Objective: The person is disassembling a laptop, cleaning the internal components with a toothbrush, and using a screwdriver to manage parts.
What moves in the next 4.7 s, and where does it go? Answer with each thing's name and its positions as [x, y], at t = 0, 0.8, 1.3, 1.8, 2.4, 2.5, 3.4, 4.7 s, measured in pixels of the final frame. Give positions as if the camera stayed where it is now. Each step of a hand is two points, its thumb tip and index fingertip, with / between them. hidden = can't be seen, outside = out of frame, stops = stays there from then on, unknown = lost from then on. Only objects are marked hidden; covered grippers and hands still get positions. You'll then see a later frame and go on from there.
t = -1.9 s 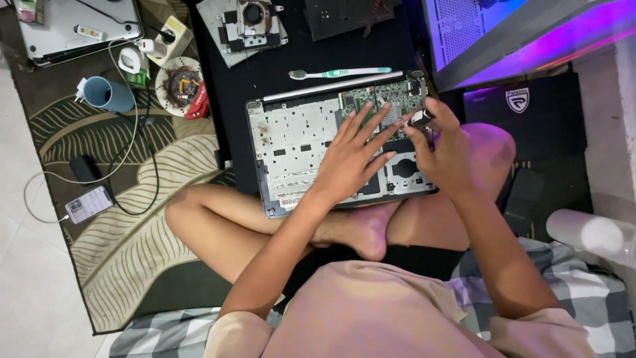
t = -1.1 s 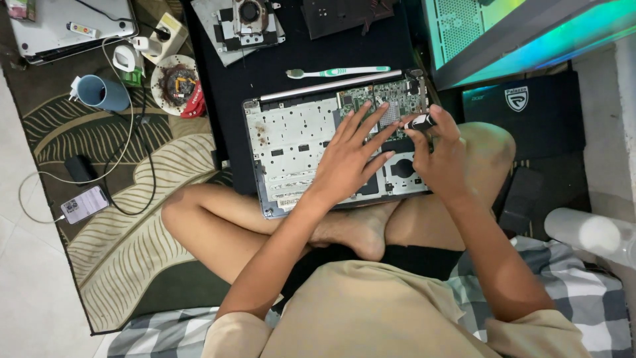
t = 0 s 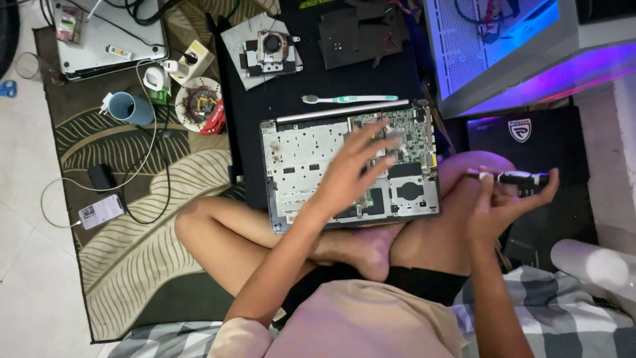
black and white screwdriver: [513, 178] [492, 176] [489, 177] [490, 177] [487, 174] [488, 174] [453, 236] [420, 107]
left hand: [395, 163]/[403, 140] [329, 41]/[328, 41] [328, 44]/[321, 46] [324, 39]/[324, 38] [331, 40]/[323, 41] [330, 40]/[322, 41] [376, 210]/[388, 209] [402, 182]/[401, 149]
right hand: [492, 176]/[551, 173] [476, 172]/[527, 172] [475, 178]/[528, 172] [469, 176]/[524, 170] [471, 179]/[522, 172] [473, 178]/[524, 172] [515, 251]/[421, 219] [404, 117]/[447, 84]

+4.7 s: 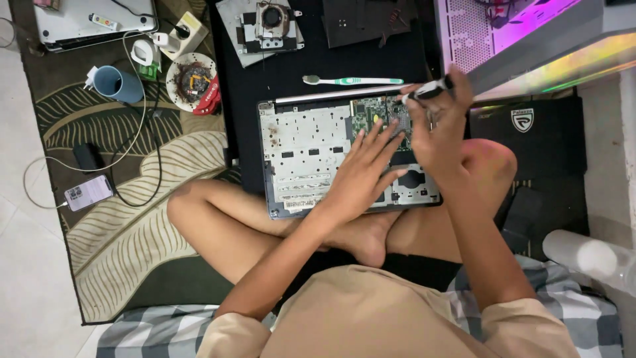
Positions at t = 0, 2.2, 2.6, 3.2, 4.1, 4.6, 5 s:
black and white screwdriver: [428, 91] [409, 94] [411, 94] [408, 96] [324, 118] [323, 126] [323, 126]
right hand: [410, 100]/[460, 65] [395, 107]/[423, 73] [402, 103]/[429, 69] [403, 106]/[422, 77] [327, 131]/[313, 92] [378, 0]/outside outside

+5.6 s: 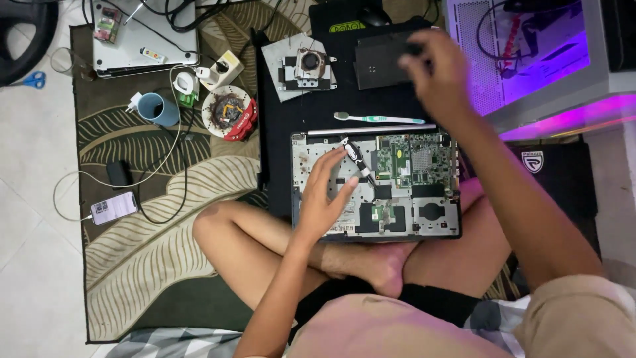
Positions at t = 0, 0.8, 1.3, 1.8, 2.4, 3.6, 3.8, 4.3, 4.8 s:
green and white toothbrush: [378, 118] [371, 117] [382, 220] [410, 216] [418, 209] [439, 246] [440, 244] [429, 242] [424, 262]
black L-shaped laptop speaker: [413, 50] [334, 160] [331, 175] [359, 226] [368, 222] [374, 247] [369, 252] [370, 257] [371, 252]
left hand: [354, 179]/[346, 152] [337, 172]/[340, 160] [315, 200]/[336, 180] [353, 250]/[373, 222] [364, 245]/[368, 213] [364, 256]/[360, 247] [359, 260]/[356, 252] [359, 266]/[359, 258] [360, 253]/[364, 233]
right hand: [404, 63]/[407, 49] [377, 118]/[385, 111] [396, 231]/[386, 210] [429, 228]/[421, 211] [424, 231]/[421, 215] [400, 244]/[404, 242] [416, 244]/[400, 241] [398, 252]/[395, 250] [401, 254]/[400, 247]

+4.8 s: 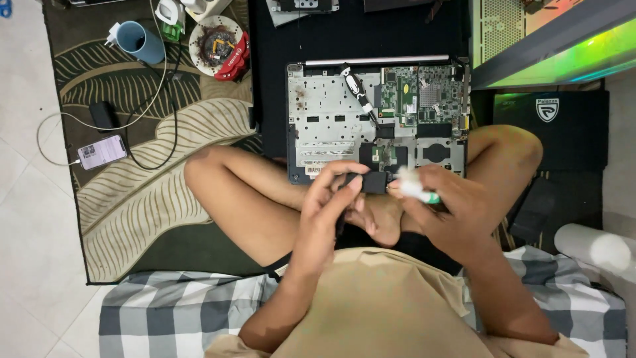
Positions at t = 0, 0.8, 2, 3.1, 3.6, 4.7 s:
green and white toothbrush: [424, 195] [418, 194] [406, 195] [419, 182] [416, 180] [440, 196]
left hand: [356, 183]/[361, 164] [355, 193]/[360, 163] [350, 172]/[329, 141] [364, 208]/[371, 173] [373, 207]/[367, 165] [369, 191]/[380, 220]
right hand: [400, 186]/[400, 177] [392, 188]/[403, 185] [396, 179]/[392, 175] [402, 167]/[404, 167] [398, 175]/[404, 169] [393, 191]/[392, 180]

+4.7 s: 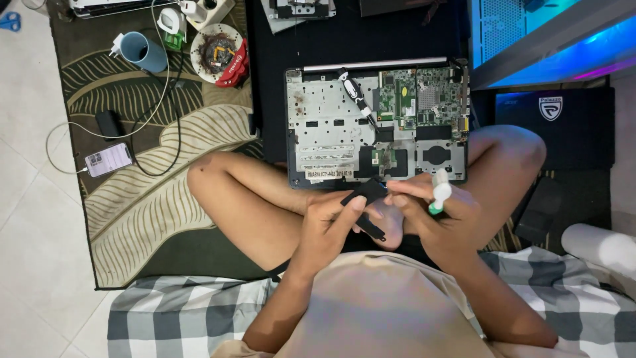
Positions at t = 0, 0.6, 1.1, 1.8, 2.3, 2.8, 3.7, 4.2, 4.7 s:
green and white toothbrush: [438, 200] [420, 208] [436, 175] [414, 170] [427, 154] [394, 181] [395, 157] [413, 138] [410, 154]
black L-shaped laptop speaker: [366, 196] [368, 193] [372, 195] [376, 204] [383, 167] [371, 155] [372, 167] [364, 163] [355, 176]
left hand: [367, 196]/[378, 224] [371, 193]/[384, 220] [377, 192]/[377, 219] [371, 193]/[393, 222] [363, 181]/[379, 169] [349, 170]/[365, 162] [365, 172]/[372, 170] [365, 176]/[364, 160] [352, 164]/[362, 166]
right hand: [391, 195]/[389, 185] [389, 185]/[390, 182] [394, 185]/[395, 179] [386, 193]/[379, 193] [408, 159]/[395, 143] [412, 188]/[410, 168] [415, 172]/[408, 163] [446, 161]/[435, 163] [420, 161]/[419, 155]

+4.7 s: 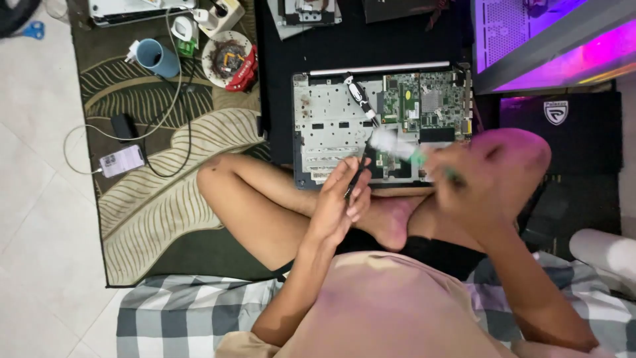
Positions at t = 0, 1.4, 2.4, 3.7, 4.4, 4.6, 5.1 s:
green and white toothbrush: [412, 155] [375, 158] [360, 150] stops
black L-shaped laptop speaker: [358, 175] [298, 160] [485, 161] [458, 169] stops
left hand: [356, 164]/[365, 166] [282, 161]/[290, 158] [422, 221]/[425, 216] [430, 178]/[434, 194] [426, 175]/[432, 192] stops
right hand: [422, 160]/[420, 154] [387, 169]/[382, 158] [488, 162]/[498, 154] [471, 156]/[477, 153] [469, 147]/[475, 141] stops

